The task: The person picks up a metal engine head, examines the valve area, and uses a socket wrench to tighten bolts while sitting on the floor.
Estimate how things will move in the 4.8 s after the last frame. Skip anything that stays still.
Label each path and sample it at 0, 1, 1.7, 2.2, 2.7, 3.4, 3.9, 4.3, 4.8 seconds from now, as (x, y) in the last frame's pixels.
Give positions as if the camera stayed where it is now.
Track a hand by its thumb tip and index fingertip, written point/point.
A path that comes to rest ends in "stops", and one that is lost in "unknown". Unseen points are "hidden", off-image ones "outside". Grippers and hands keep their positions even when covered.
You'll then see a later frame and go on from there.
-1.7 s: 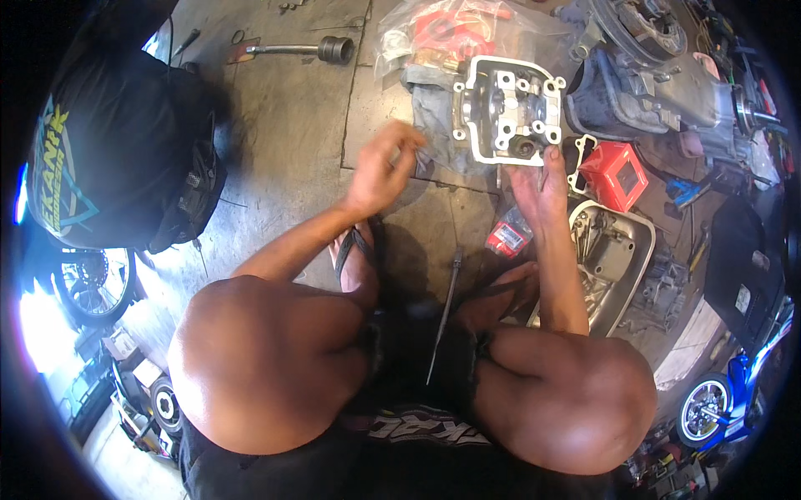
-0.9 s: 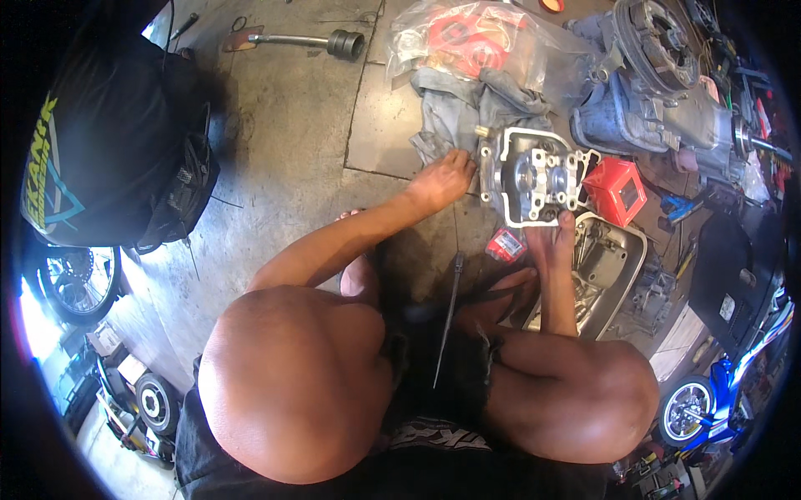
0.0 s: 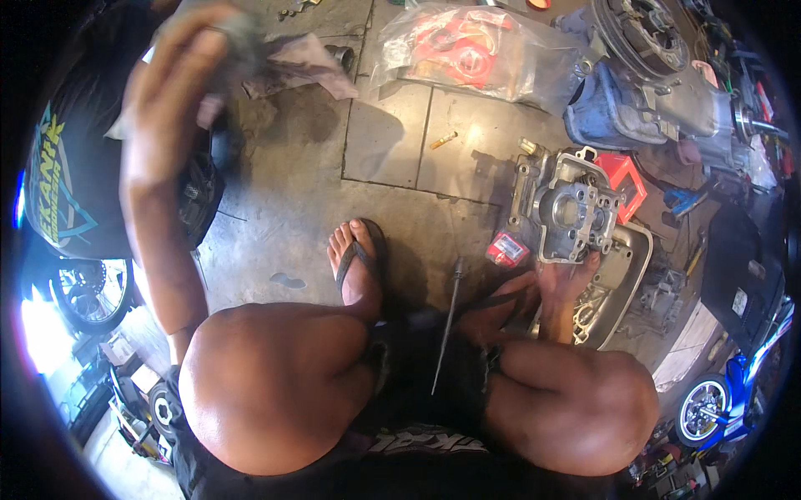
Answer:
silver engine cylinder head: (566, 210) (559, 208) (553, 206) (546, 205) (551, 204) (526, 191) (482, 179) (514, 164) (443, 161)
grey cloth rag: (257, 62) (354, 123) (364, 128) stops
left hand: (208, 40)/(233, 20) (396, 135)/(392, 119) (446, 176)/(460, 167) (447, 191)/(461, 177) (455, 181)/(460, 174) (454, 190)/(459, 179) (440, 195)/(450, 180) (407, 170)/(412, 156) (398, 138)/(407, 133)
right hand: (599, 254)/(584, 209) (589, 253)/(574, 214) (581, 252)/(567, 216) (573, 249)/(557, 215) (574, 252)/(562, 217) (554, 231)/(537, 204) (513, 206)/(495, 188) (556, 192)/(532, 166) (502, 162)/(482, 152)

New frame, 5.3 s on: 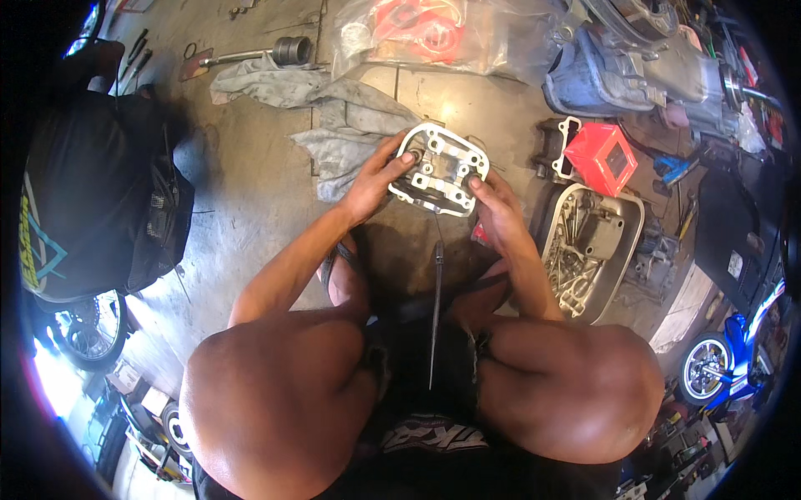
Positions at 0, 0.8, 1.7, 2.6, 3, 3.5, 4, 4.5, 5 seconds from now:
left hand: (411, 153)/(413, 137) (395, 142)/(396, 139) (406, 138)/(410, 134) (450, 169)/(459, 144) (448, 177)/(459, 146) (443, 174)/(454, 143) (445, 155)/(449, 145) (433, 155)/(442, 144) (436, 174)/(442, 160)
right hand: (472, 178)/(464, 159) (467, 169)/(459, 151) (466, 172)/(463, 155) (475, 187)/(488, 165) (465, 187)/(472, 166) (460, 184)/(471, 169) (458, 191)/(464, 165) (539, 227)/(545, 217) (564, 268)/(569, 260)

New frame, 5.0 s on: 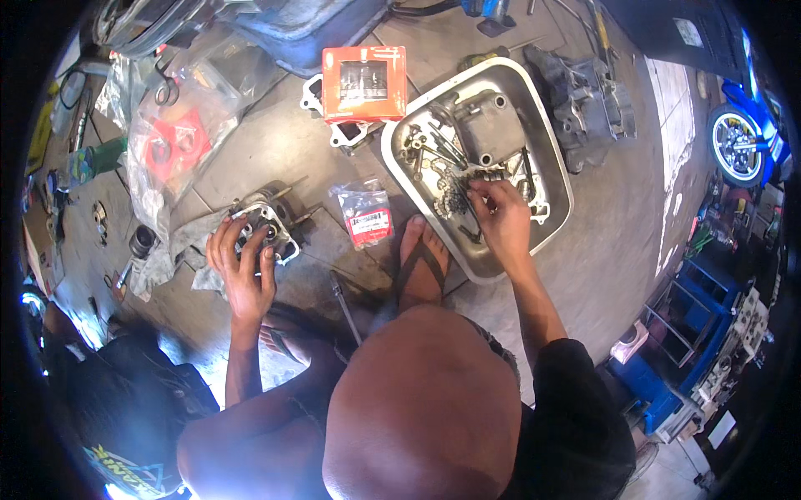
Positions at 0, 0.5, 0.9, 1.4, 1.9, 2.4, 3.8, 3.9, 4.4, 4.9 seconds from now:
dark grey metal valve cover: (491, 126) (491, 126) (491, 126) (491, 126) (491, 126) (485, 119) (471, 107) (476, 109) stops
thin metal head gasket: (533, 197) (533, 197) (533, 197) (533, 197) (533, 197) (533, 197) (533, 197) (533, 197) (517, 205) (562, 179)
left hand: (266, 246)/(263, 230) (266, 255)/(260, 241) (263, 258)/(257, 246) (262, 257)/(257, 248) (261, 260)/(258, 253) (260, 259)/(258, 251) (258, 256)/(258, 249) (261, 255)/(261, 248) (256, 257)/(258, 253) (256, 258)/(257, 254)
right hand: (478, 194)/(478, 182) (486, 227)/(482, 218) (485, 227)/(485, 216) (487, 205)/(487, 185) (451, 200)/(459, 179) (467, 147)/(519, 100) (492, 132)/(475, 89) (496, 136)/(484, 94) (518, 229)/(520, 203) (569, 186)/(571, 175)

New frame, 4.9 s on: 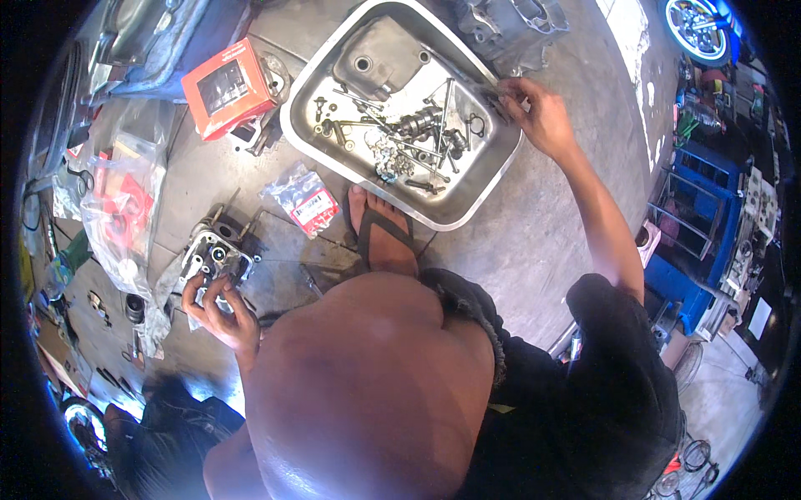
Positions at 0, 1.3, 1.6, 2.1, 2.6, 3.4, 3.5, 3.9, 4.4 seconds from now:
metal timing chain: (392, 161) (391, 155) (454, 133) (447, 112) stops
right hand: (511, 100)/(510, 87) (410, 175)/(410, 163) (451, 134)/(456, 125) (462, 127)/(467, 116) (414, 169)/(409, 157) (409, 170)/(406, 157) (407, 170)/(404, 156) (405, 164)/(403, 152) (285, 224)/(281, 212)

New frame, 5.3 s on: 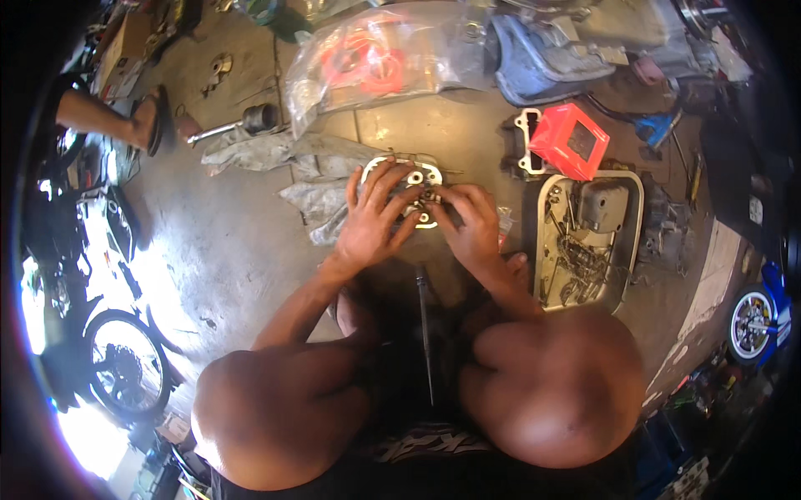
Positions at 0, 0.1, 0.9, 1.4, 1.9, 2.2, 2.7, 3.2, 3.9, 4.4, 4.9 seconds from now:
silver engine cylinder head: (405, 192) (421, 185) (411, 188) (409, 191) (413, 190) stops
left hand: (422, 213)/(425, 185) (430, 209)/(439, 180) (408, 205)/(416, 184) (421, 208)/(428, 189) (427, 207)/(434, 188) (428, 203)/(435, 186) stops
right hand: (439, 206)/(445, 188) (447, 204)/(454, 186) (550, 277)/(554, 264) (557, 272)/(556, 260) (561, 273)/(563, 268) (569, 270)/(573, 268) (451, 204)/(449, 192) (448, 200)/(443, 190) (451, 198)/(453, 187) (443, 204)/(445, 192) (442, 202)/(446, 191)

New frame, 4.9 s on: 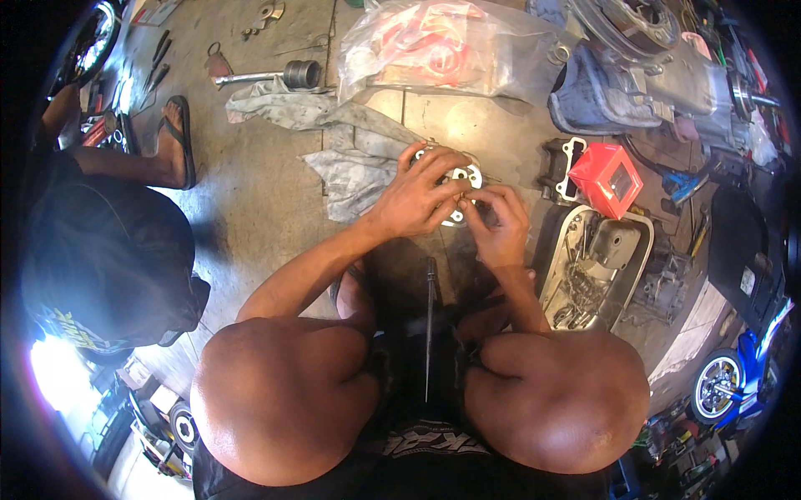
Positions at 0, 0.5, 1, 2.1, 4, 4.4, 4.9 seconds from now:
left hand: (453, 199)/(465, 187) (448, 204)/(460, 194) (449, 201)/(459, 194) (441, 214)/(450, 180) (460, 229)/(469, 183) stops
right hand: (466, 204)/(474, 194) (468, 203)/(474, 195) (473, 204)/(477, 195) (555, 294)/(559, 288) (478, 206)/(476, 194) stops

